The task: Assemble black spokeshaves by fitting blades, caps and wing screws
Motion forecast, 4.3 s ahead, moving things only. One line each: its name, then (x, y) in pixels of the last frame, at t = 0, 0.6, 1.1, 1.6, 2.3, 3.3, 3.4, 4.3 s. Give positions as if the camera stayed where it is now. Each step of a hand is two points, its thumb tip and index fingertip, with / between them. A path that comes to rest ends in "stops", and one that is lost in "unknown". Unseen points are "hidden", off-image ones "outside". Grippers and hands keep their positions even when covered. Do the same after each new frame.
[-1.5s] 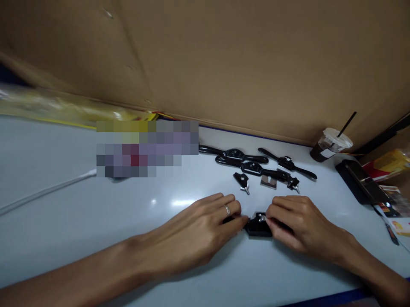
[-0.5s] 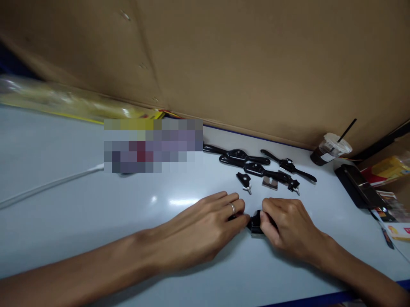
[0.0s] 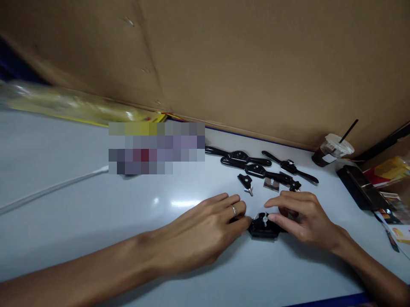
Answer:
right hand: (268, 214)/(265, 209) (270, 208)/(272, 223) (274, 216)/(273, 227) (266, 214)/(273, 220) (267, 223)/(263, 226) (264, 213)/(267, 222) (265, 213)/(268, 223) (272, 212)/(269, 217)

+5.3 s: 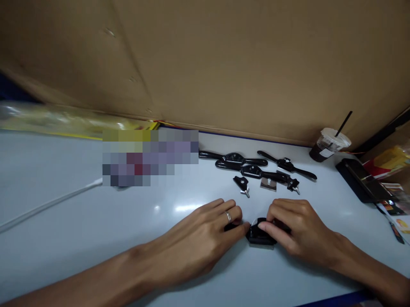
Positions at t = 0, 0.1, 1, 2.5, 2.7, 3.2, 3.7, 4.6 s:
left hand: (232, 226)/(248, 231) (231, 227)/(247, 232) (228, 225)/(247, 230) (235, 230)/(241, 234) (235, 230)/(241, 234) (232, 231)/(248, 225) (230, 230)/(251, 223) (236, 230)/(245, 228)
right hand: (260, 223)/(269, 232) (261, 221)/(272, 235) (268, 219)/(266, 230) (277, 223)/(272, 226) (275, 224)/(271, 229) (279, 227)/(271, 224) (279, 232)/(266, 227) (281, 231)/(263, 222)

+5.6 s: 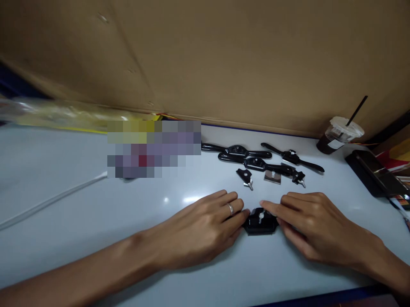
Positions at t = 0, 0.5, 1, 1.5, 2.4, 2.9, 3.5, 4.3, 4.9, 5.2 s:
left hand: (242, 221)/(248, 218) (243, 221)/(248, 220) (243, 220)/(249, 219) (241, 222)/(248, 221) (241, 221)/(246, 221) (242, 221)/(246, 220) (239, 220)/(252, 214) (239, 220)/(251, 215) (238, 223)/(242, 227) (240, 222)/(249, 220)
right hand: (284, 217)/(262, 207) (278, 226)/(264, 228) (279, 220)/(273, 226) (280, 219)/(273, 229) (285, 217)/(261, 214) (284, 223)/(268, 208) (280, 224)/(273, 220) (280, 225)/(273, 220) (261, 218)/(264, 214) (265, 220)/(262, 211)

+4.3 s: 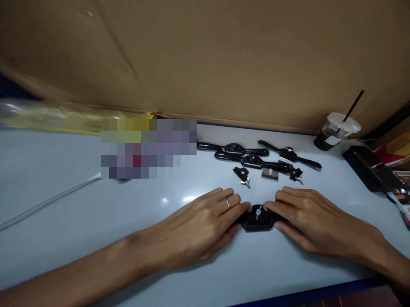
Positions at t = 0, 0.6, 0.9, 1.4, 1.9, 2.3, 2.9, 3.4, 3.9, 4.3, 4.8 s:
left hand: (236, 217)/(248, 212) (236, 220)/(240, 224) (238, 220)/(247, 218) (232, 216)/(251, 213) (235, 218)/(250, 215) (236, 221)/(254, 217) (235, 221)/(244, 226) (230, 224)/(244, 227) (232, 224)/(236, 234) (233, 220)/(244, 225) (226, 224)/(241, 229)
right hand: (278, 222)/(271, 217) (258, 215)/(261, 211) (262, 217)/(260, 208) (279, 221)/(266, 214) (257, 213)/(261, 213) (258, 212)/(267, 217) (273, 226)/(277, 227) (274, 224)/(276, 232) (272, 228)/(276, 227) (282, 219)/(274, 218) (289, 215)/(271, 220)

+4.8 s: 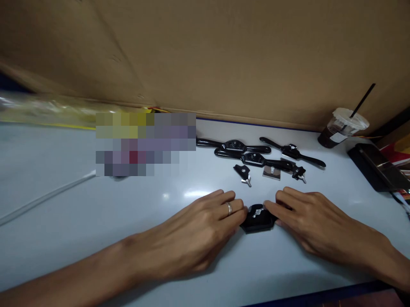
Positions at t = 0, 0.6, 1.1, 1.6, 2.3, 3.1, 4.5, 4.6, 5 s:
left hand: (227, 224)/(241, 229) (233, 224)/(243, 230) (255, 239)/(252, 225) (255, 235)/(252, 226) (237, 206)/(254, 203) (239, 226)/(254, 213) (246, 222)/(256, 213) (246, 222)/(256, 214) (242, 225)/(257, 210)
right hand: (291, 215)/(273, 221) (263, 221)/(270, 219) (256, 220)/(267, 228) (254, 219)/(265, 232) (281, 183)/(288, 197) (289, 222)/(288, 226) (283, 216)/(284, 233) (285, 215)/(282, 231) (283, 217)/(281, 228)

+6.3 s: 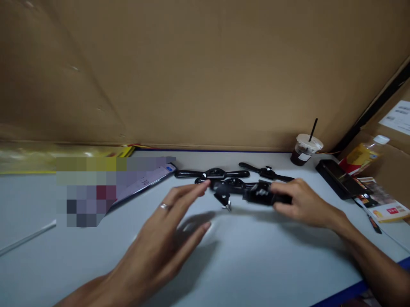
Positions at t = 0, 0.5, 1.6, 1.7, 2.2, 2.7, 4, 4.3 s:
black spokeshave with cap and wing screw: (259, 194) (288, 166) (277, 169) stops
black spokeshave body: (233, 182) (233, 182) (234, 184) (229, 189) (218, 204) (216, 210) (244, 237) (244, 238)
black spokeshave cap: (222, 198) (224, 197) (235, 225) (233, 226) (258, 202) (262, 202) hidden hidden
silver wing screw: (227, 207) (227, 207) (227, 207) (227, 207) (227, 207) (269, 244) hidden hidden
slotted steel blade: (247, 194) (247, 194) (247, 194) (247, 194) (247, 194) (247, 194) (247, 196) (247, 204)
left hand: (201, 219)/(211, 183) (213, 228)/(229, 202) (208, 206)/(219, 186) (207, 206)/(219, 192) (188, 220)/(209, 206) (194, 219)/(211, 211) (215, 238)/(238, 235) (211, 237)/(231, 233)
right hand: (278, 204)/(274, 206) (294, 172)/(297, 175) (250, 220)/(240, 211) (243, 244)/(230, 229) (266, 202)/(263, 207) (266, 249)/(265, 246) (254, 200)/(252, 193) (257, 200)/(252, 199)

